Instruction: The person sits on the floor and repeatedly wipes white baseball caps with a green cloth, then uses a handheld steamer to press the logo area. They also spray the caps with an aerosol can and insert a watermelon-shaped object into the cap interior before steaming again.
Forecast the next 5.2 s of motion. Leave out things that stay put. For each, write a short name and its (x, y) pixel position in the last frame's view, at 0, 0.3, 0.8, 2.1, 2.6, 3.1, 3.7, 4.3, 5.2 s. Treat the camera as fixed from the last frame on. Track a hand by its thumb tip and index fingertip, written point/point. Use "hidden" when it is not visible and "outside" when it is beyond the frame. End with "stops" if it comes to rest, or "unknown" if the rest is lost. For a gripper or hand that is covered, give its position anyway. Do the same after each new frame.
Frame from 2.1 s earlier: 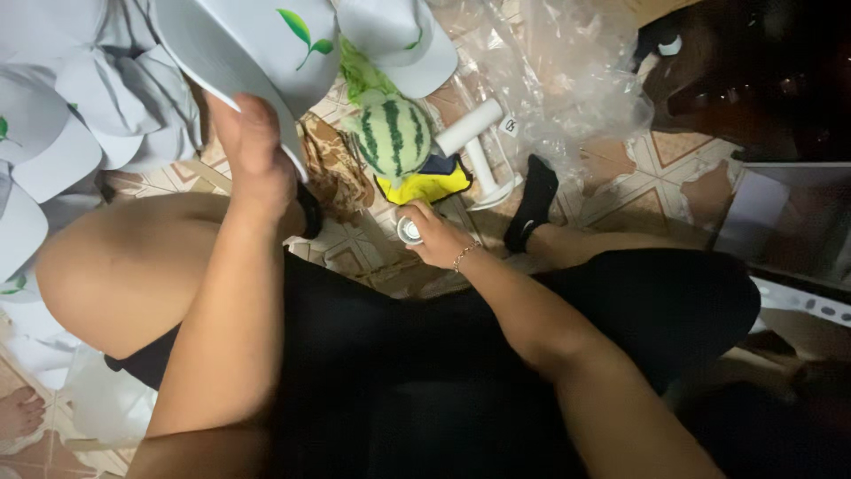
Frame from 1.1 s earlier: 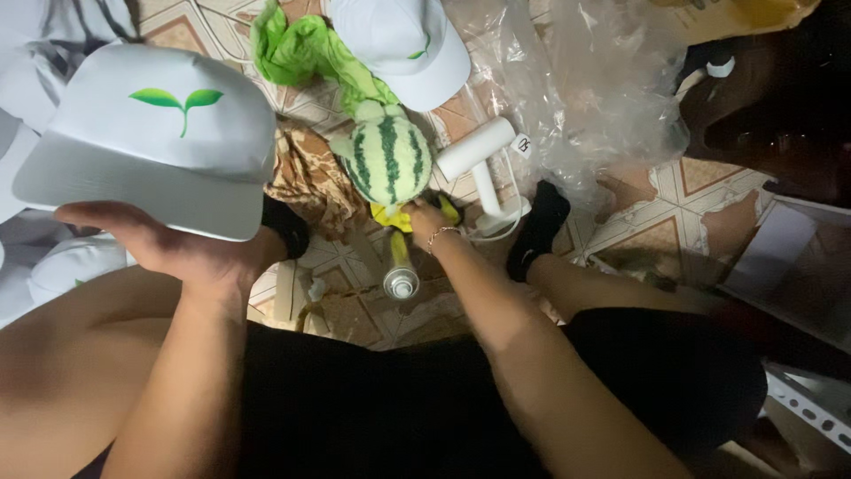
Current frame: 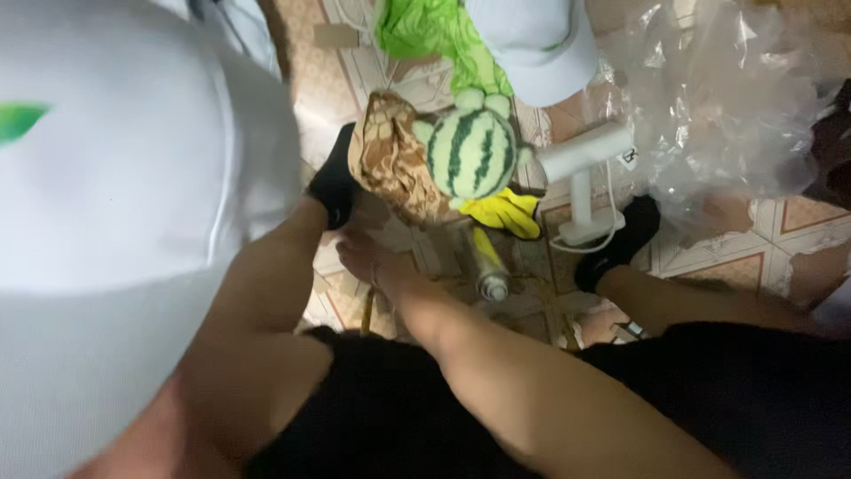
white cap with green sprout logo: (126, 213) (98, 198) hidden outside outside outside outside outside outside
brown cardboard strip: hidden (326, 245) (592, 221) outside outside outside outside outside outside
left hand: (383, 122)/(391, 116) (378, 145)/(385, 138) outside outside outside outside outside outside outside
right hand: (342, 253)/(344, 253) (344, 242)/(341, 236) (593, 274)/(592, 236) outside (623, 470)/(596, 448) (570, 435)/(556, 398) outside outside outside

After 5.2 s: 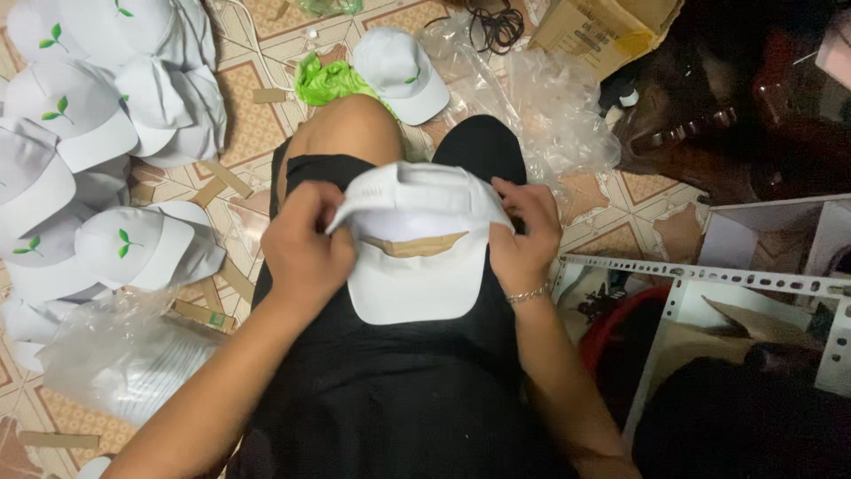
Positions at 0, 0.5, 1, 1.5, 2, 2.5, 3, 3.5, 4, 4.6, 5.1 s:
white cap with green sprout logo: (418, 239) (412, 258) (408, 251) (386, 239) (377, 237) (400, 227) (287, 100) (196, 29) (234, 42) stops
white cap with green sprout logo: (400, 73) (400, 73) (400, 73) (400, 73) (400, 73) (400, 73) (400, 73) (400, 73) (400, 73) (394, 83) (384, 54)
left hand: (335, 219)/(339, 203) (346, 270)/(374, 244) (414, 302)/(410, 233) (444, 336)/(431, 231) (268, 273)/(321, 235) (305, 253)/(354, 215) (166, 151)/(202, 83) (155, 52)/(177, 35) (294, 171)/(290, 169) (294, 166)/(297, 170) (273, 133)/(273, 127)
right hand: (494, 211)/(496, 188) (500, 260)/(457, 248) (428, 299)/(433, 272) (482, 273)/(473, 228) (514, 211)/(456, 208) (500, 233)/(471, 197) (506, 206)/(508, 153) (467, 194)/(468, 178) (377, 194)/(395, 164) (413, 136)/(426, 145) (412, 95)/(423, 100)

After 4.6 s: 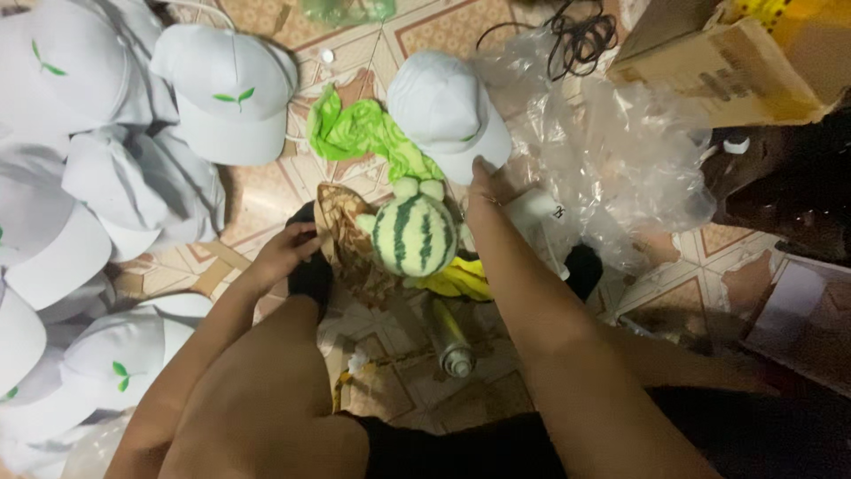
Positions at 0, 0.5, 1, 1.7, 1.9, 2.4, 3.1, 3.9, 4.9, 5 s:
white cap with green sprout logo: (448, 113) (459, 116) (537, 430) (412, 312) (472, 346) outside outside outside outside outside
watermelon plush toy: (414, 234) (414, 234) (419, 225) (426, 212) (516, 169) outside outside outside outside outside
left hand: (321, 238)/(320, 229) (301, 234)/(294, 211) (449, 401)/(385, 264) (328, 292)/(306, 218) (388, 298)/(376, 224) outside outside outside outside outside
right hand: (463, 167)/(478, 174) (484, 148)/(496, 149) (483, 346)/(506, 350) (424, 246)/(454, 201) (511, 203)/(558, 171) outside/(777, 404) outside outside outside outside

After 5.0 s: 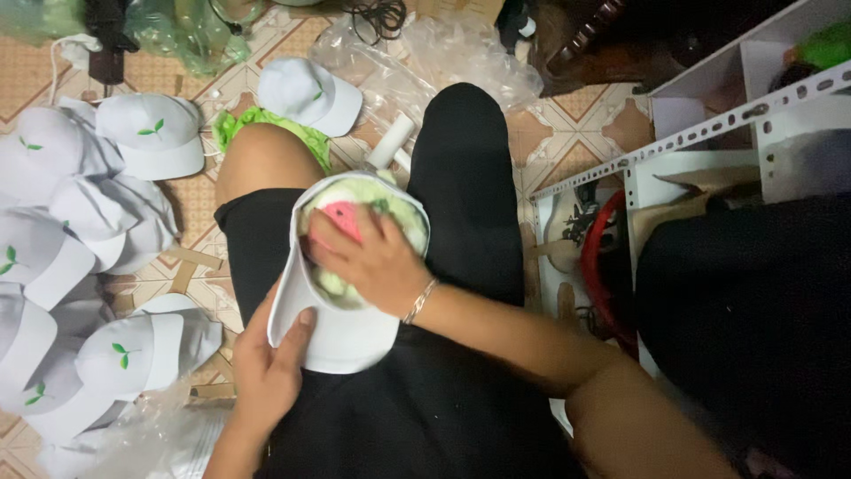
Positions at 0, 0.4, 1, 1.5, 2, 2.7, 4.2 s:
white cap with green sprout logo: (346, 275) (339, 276) (432, 52) (464, 95) (383, 146) (112, 36) outside
watermelon plush toy: (359, 242) (364, 240) (484, 31) (487, 92) (424, 115) outside outside
green cloth: (270, 128) (270, 128) (270, 128) (270, 128) (270, 128) (270, 128) outside
brown patterned cloth: (252, 172) (252, 172) (252, 172) (252, 172) (252, 172) (252, 172) outside
left hand: (308, 316)/(294, 278) (295, 314)/(285, 281) (187, 275)/(187, 270) (180, 259)/(177, 260) (264, 177)/(253, 139) (90, 35)/(100, 25) (130, 29)/(105, 4)
right hand: (343, 261)/(312, 246) (400, 231)/(423, 153) (483, 45)/(516, 13) (492, 103)/(533, 69) (446, 124)/(478, 72) (381, 221)/(377, 201) (394, 121)/(378, 37)

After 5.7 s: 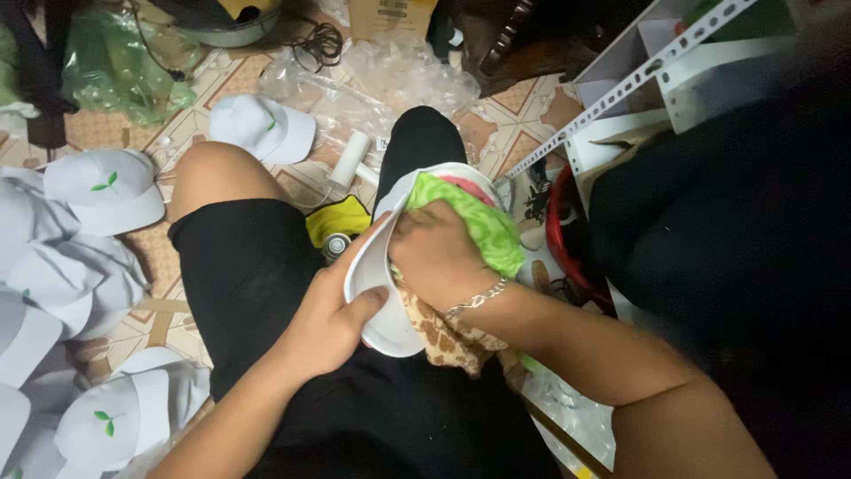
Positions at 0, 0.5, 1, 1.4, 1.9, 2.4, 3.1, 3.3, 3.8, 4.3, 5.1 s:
white cap with green sprout logo: (419, 259) (408, 261) (425, 267) (392, 254) (429, 259) (420, 259) (371, 237) (377, 231) (372, 228) (355, 205) (298, 75)
watermelon plush toy: (465, 190) (469, 196) (453, 218) (440, 197) (466, 215) (465, 211) hidden hidden hidden hidden hidden
green cloth: (472, 220) (443, 218) (490, 265) (432, 253) (429, 234) (427, 248) hidden hidden hidden hidden hidden
brown patterned cloth: (449, 333) (445, 298) (445, 348) (442, 315) (433, 338) (436, 316) hidden hidden hidden (271, 227) hidden
left hand: (379, 299)/(389, 223) (375, 288)/(379, 242) (380, 320)/(384, 238) (356, 276)/(356, 241) (400, 322)/(392, 231) (409, 306)/(406, 265) (417, 309)/(392, 234) (382, 297)/(376, 229) (379, 303)/(378, 228) (311, 283)/(338, 233) (264, 147)/(271, 107)
right hand: (403, 257)/(402, 245) (453, 257)/(460, 227) (404, 293)/(397, 283) (460, 301)/(463, 256) (410, 274)/(403, 264) (455, 298)/(440, 292) (409, 287)/(406, 282) (394, 269)/(397, 236) (376, 278)/(367, 249) (411, 213)/(382, 200) (385, 95)/(362, 93)

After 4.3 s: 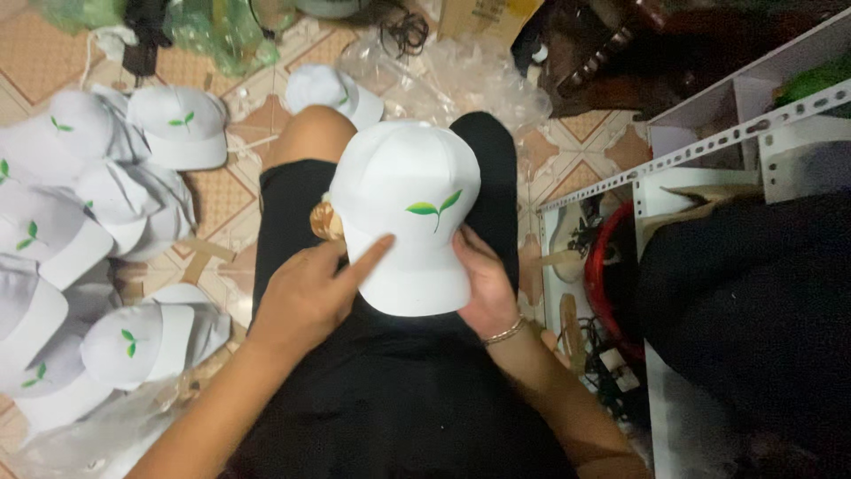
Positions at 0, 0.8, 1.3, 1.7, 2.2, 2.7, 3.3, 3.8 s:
white cap with green sprout logo: (406, 213) (380, 74) outside outside outside (457, 38) (439, 43) (436, 54)
white handheld steamer: hidden hidden (424, 173) (424, 182) (477, 111) (517, 175) (527, 158) (513, 156)
left hand: (347, 281)/(387, 240) (334, 139)/(347, 100) outside outside (350, 21)/outside (398, 67)/(426, 38) (367, 38)/(401, 34) (365, 57)/(398, 49)
right hand: (457, 233)/(429, 212) (460, 111)/(435, 103) (419, 192)/(433, 185) (417, 188)/(430, 179) (451, 118)/(455, 106) (499, 158)/(503, 151) (512, 139)/(511, 139) (492, 139)/(493, 144)

